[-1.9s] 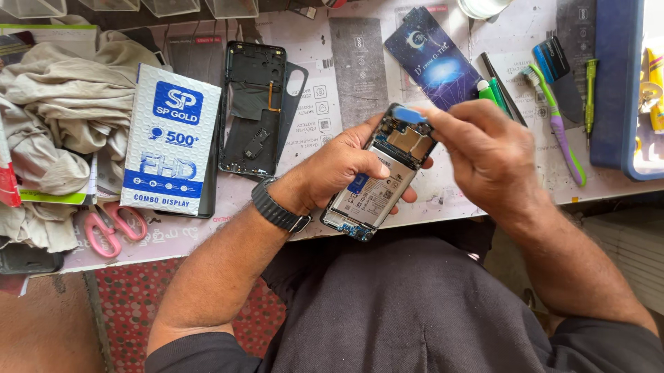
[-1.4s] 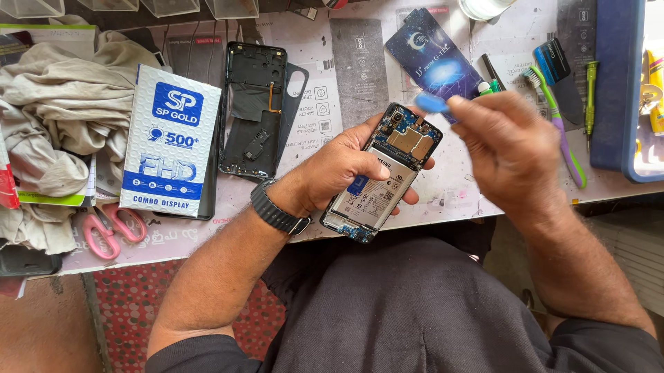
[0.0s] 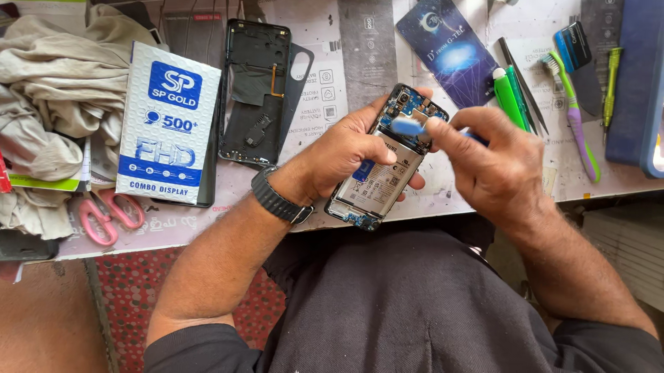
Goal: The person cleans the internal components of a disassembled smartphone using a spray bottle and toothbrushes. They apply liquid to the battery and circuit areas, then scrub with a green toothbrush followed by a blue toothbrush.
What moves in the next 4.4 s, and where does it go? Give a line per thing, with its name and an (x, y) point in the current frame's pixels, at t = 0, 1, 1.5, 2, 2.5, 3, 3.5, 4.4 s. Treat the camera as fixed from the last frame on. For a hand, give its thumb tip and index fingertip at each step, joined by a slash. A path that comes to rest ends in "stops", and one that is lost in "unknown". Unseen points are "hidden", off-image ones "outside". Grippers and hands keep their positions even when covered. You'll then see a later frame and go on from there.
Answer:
blue toothbrush: (422, 128) (418, 130) (422, 129) (420, 131) (430, 132) (421, 132) (446, 138) (453, 126)
left hand: (386, 161)/(428, 96) (387, 154)/(420, 84) (386, 153)/(419, 81) (384, 154)/(417, 81) (385, 155)/(419, 82) (385, 155)/(418, 81) (385, 160)/(421, 82) (388, 159)/(415, 80)
right hand: (442, 138)/(429, 122) (443, 141)/(431, 125) (437, 139)/(430, 123) (438, 137)/(432, 119) (445, 142)/(438, 124) (441, 142)/(434, 124) (470, 148)/(466, 130) (428, 140)/(444, 119)

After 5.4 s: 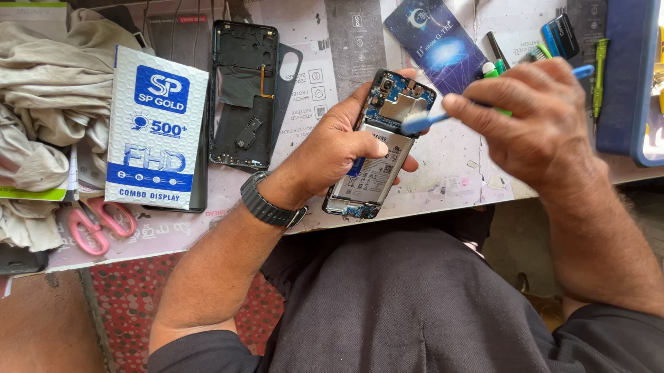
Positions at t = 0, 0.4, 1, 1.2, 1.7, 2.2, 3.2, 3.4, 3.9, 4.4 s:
blue toothbrush: (441, 116) (444, 115) (440, 114) (442, 109) (441, 113) (440, 112) (441, 116) (445, 110) (439, 116) (458, 106)
right hand: (461, 105)/(443, 103) (464, 102)/(449, 99) (463, 98)/(451, 104) (459, 103)/(451, 104) (463, 101)/(453, 108) (464, 101)/(453, 109) (468, 98)/(455, 108) (467, 102)/(454, 108) (469, 99)/(453, 111) (477, 95)/(462, 98)

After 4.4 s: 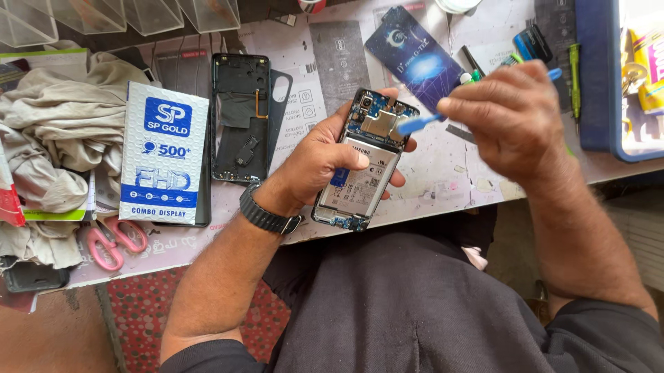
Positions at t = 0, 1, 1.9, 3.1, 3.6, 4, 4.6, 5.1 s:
blue toothbrush: (435, 118) (428, 117) (436, 100) (392, 123) (392, 117) (402, 117) stops
left hand: (358, 164)/(392, 89) (361, 168)/(396, 93) (362, 171)/(397, 99) (362, 163)/(390, 93) (323, 106)/(397, 107) (320, 104)/(399, 111) (319, 99)/(396, 106) (317, 97)/(395, 105)
right hand: (451, 107)/(437, 111) (443, 103)/(432, 107) (447, 95)/(442, 94) (417, 110)/(400, 112) (415, 110)/(398, 112) (415, 109)/(400, 107) (429, 119)/(413, 116) (427, 118)/(411, 112)

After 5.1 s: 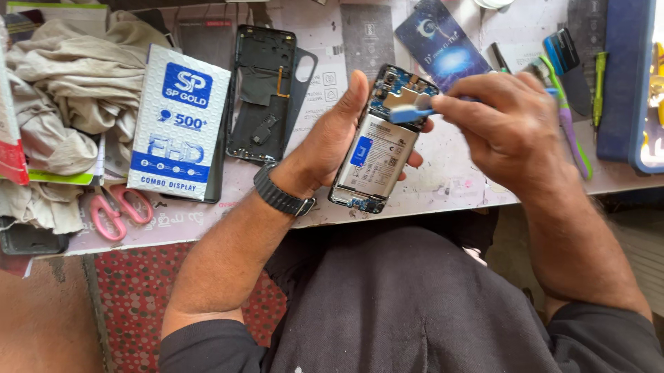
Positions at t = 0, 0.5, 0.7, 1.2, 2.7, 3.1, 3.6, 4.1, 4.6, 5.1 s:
opened smartphone with exposed battery: (384, 140) (380, 139) (382, 140) (376, 133) (365, 112) (365, 112) (367, 116) (354, 121) (388, 137) (388, 141)
blue toothbrush: (431, 112) (440, 113) (443, 115) (506, 73) (423, 166) (414, 179) (433, 159) (411, 183) (466, 97) (447, 105)
left hand: (351, 78)/(424, 97) (358, 85)/(420, 99) (364, 90)/(418, 102) (363, 80)/(406, 82) (360, 92)/(376, 56) (358, 91)/(374, 55) (358, 103)/(388, 64) (340, 108)/(382, 76) (387, 137)/(417, 94) (384, 144)/(416, 98)
right hand: (455, 111)/(442, 103) (463, 110)/(451, 110) (464, 111)/(451, 111) (470, 128)/(465, 119) (428, 176)/(427, 163) (422, 184)/(419, 171) (435, 168)/(436, 155) (426, 178)/(425, 164) (477, 110)/(479, 92) (460, 100)/(461, 92)

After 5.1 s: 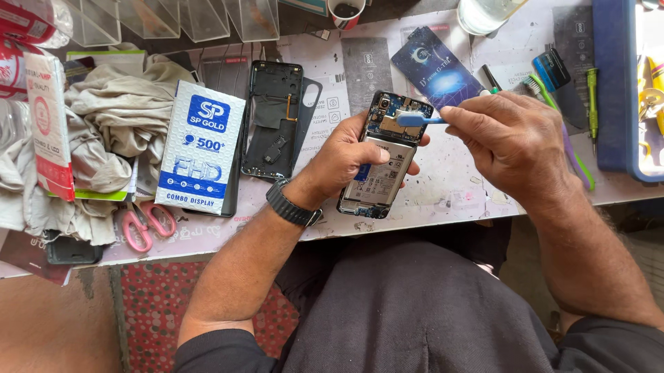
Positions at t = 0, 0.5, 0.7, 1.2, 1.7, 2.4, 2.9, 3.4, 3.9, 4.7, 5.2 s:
blue toothbrush: (437, 121) (411, 114) (409, 126) (424, 116) (421, 114) (415, 134) (434, 105) (419, 125) (433, 126) (432, 123) (422, 123)
right hand: (448, 116)/(448, 109) (426, 119)/(421, 109) (423, 129)/(416, 119) (430, 120)/(429, 111) (430, 123)/(428, 114) (432, 129)/(426, 120) (435, 107)/(437, 93) (437, 124)/(435, 113) (445, 125)/(437, 115) (458, 124)/(447, 117) (438, 114)/(426, 114)

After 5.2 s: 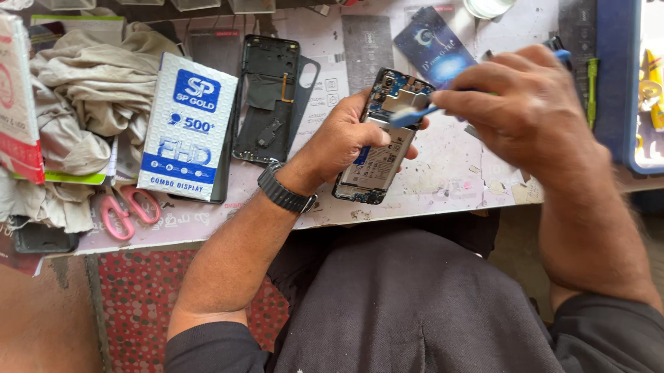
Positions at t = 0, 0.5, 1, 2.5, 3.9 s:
blue toothbrush: (428, 110) (415, 102) (422, 106) (429, 102) (442, 95)
right hand: (445, 101)/(434, 100) (441, 101)/(430, 96) (447, 96)/(440, 95) (442, 97)/(434, 91) (468, 88)/(454, 87)

